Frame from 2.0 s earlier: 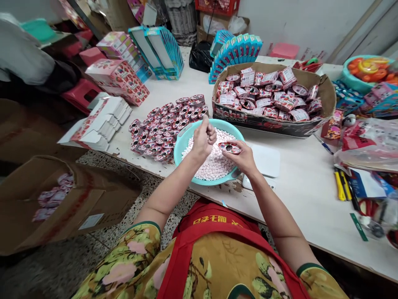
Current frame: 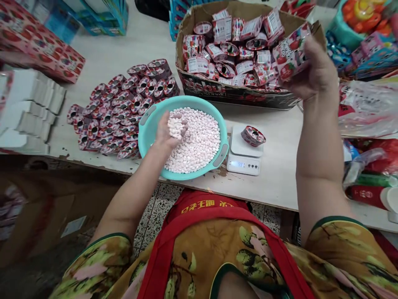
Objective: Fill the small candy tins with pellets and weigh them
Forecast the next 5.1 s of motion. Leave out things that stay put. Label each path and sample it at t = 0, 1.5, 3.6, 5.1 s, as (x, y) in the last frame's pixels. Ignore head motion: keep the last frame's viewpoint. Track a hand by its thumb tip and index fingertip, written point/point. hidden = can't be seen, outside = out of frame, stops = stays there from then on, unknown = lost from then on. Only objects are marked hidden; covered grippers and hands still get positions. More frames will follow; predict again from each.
small red-pink candy tin: (253, 136) (253, 136) (253, 136) (204, 123)
small red-pink candy tin: hidden (190, 126) hidden (288, 168)
left hand: (167, 109)/(178, 117) (162, 83)/(174, 106) (241, 136)/(248, 127) (191, 117)/(194, 116)

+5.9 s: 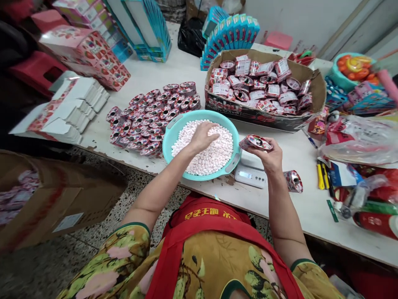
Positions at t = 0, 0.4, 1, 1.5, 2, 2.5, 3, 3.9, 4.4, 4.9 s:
small red-pink candy tin: (256, 145) (263, 153) (264, 153) (266, 154) (267, 148) (222, 129) (241, 139) (263, 152) (263, 152) (262, 136)
left hand: (219, 132)/(219, 127) (220, 134)/(220, 131) (233, 134)/(231, 132) (268, 152)/(274, 141) (268, 141)/(268, 139) (210, 121)/(212, 121) (219, 120)/(219, 122) (211, 136)/(209, 132) (237, 134)/(235, 129) (254, 141)/(258, 132)
right hand: (246, 149)/(257, 140) (256, 154)/(266, 148) (323, 195)/(324, 196) (312, 193)/(310, 193) (278, 163)/(294, 155) (219, 134)/(226, 123) (235, 147)/(242, 136) (280, 168)/(285, 163) (301, 194)/(309, 194) (285, 180)/(297, 183)

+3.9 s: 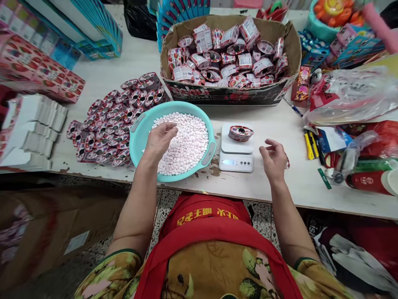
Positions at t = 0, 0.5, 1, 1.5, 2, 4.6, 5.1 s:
small red-pink candy tin: (240, 134) (240, 134) (229, 117) (122, 160) hidden hidden hidden
small red-pink candy tin: (285, 162) (285, 162) (278, 158) (250, 137) (239, 134) hidden hidden
small red-pink candy tin: hidden hidden hidden hidden hidden (186, 70) (204, 92)
left hand: (177, 129)/(177, 126) (204, 120)/(204, 115) (223, 125)/(226, 113) (133, 166)/(124, 157) (124, 156)/(114, 147) (157, 122)/(159, 118) (192, 133)/(190, 132)
right hand: (261, 147)/(266, 141) (287, 170)/(297, 168) (270, 158)/(284, 158) (247, 142)/(257, 134) (260, 141)/(267, 135) (176, 69)/(185, 60) (197, 97)/(207, 84)

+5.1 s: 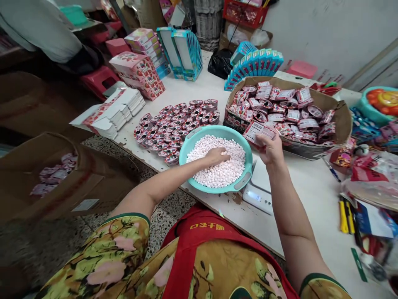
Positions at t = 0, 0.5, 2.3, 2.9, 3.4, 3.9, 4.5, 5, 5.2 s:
small red-pink candy tin: (259, 135) (228, 155) (227, 152) (231, 154) (234, 156) (277, 173) stops
small red-pink candy tin: hidden hidden hidden hidden hidden hidden hidden (288, 113) (242, 141)
left hand: (230, 158)/(226, 155) (220, 126)/(218, 134) (233, 123)/(225, 132) (242, 126)/(232, 136) (225, 145)/(223, 144) (229, 167)/(227, 158) (223, 144)/(223, 149) (216, 139)/(215, 143) (214, 132)/(212, 137)
right hand: (254, 137)/(263, 129) (221, 159)/(225, 149) (219, 155)/(222, 148) (219, 155)/(224, 150) (227, 159)/(232, 150) (273, 172)/(279, 169) (285, 121)/(287, 130) (284, 113)/(278, 117) (235, 143)/(237, 133)

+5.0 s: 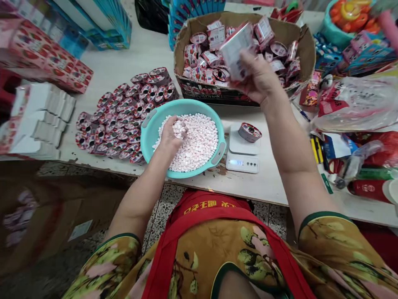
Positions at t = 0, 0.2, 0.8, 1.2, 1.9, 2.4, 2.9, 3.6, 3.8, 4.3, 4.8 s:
small red-pink candy tin: (249, 132) (249, 132) (249, 132) (249, 132) (249, 132) (249, 132) (249, 132) (253, 131) (233, 121) (187, 127) (199, 130)
small red-pink candy tin: (239, 51) (201, 109) (187, 129) (188, 128) (190, 128) (192, 127) (224, 134) (289, 156) stops
left hand: (179, 117)/(179, 122) (170, 109)/(171, 116) (171, 94)/(171, 104) (171, 90)/(174, 107) (174, 87)/(183, 107) (176, 96)/(181, 100) (184, 124)/(184, 122) (252, 135)/(257, 127) (235, 119)/(234, 114) (174, 119)/(179, 119) (186, 115)/(184, 114)
right hand: (238, 55)/(235, 64) (196, 115)/(196, 102) (181, 135)/(182, 128) (183, 135)/(184, 132) (185, 135)/(186, 130) (185, 134)/(186, 124) (219, 139)/(222, 124) (287, 152)/(308, 147) (250, 134)/(266, 117) (180, 130)/(189, 115) (194, 141)/(200, 129)

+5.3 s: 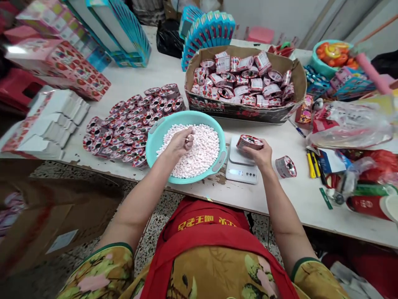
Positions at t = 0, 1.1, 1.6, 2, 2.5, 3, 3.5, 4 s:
left hand: (196, 127)/(193, 133) (180, 131)/(181, 131) (185, 136)/(187, 133) (221, 134)/(219, 136) (255, 146)/(251, 144) (237, 114)/(229, 123) (203, 132)/(202, 132) (188, 149)/(191, 147)
right hand: (241, 147)/(250, 141) (267, 191)/(269, 189) (263, 195)/(265, 193) (262, 194)/(264, 192) (262, 193)/(263, 191) (261, 193)/(262, 191) stops

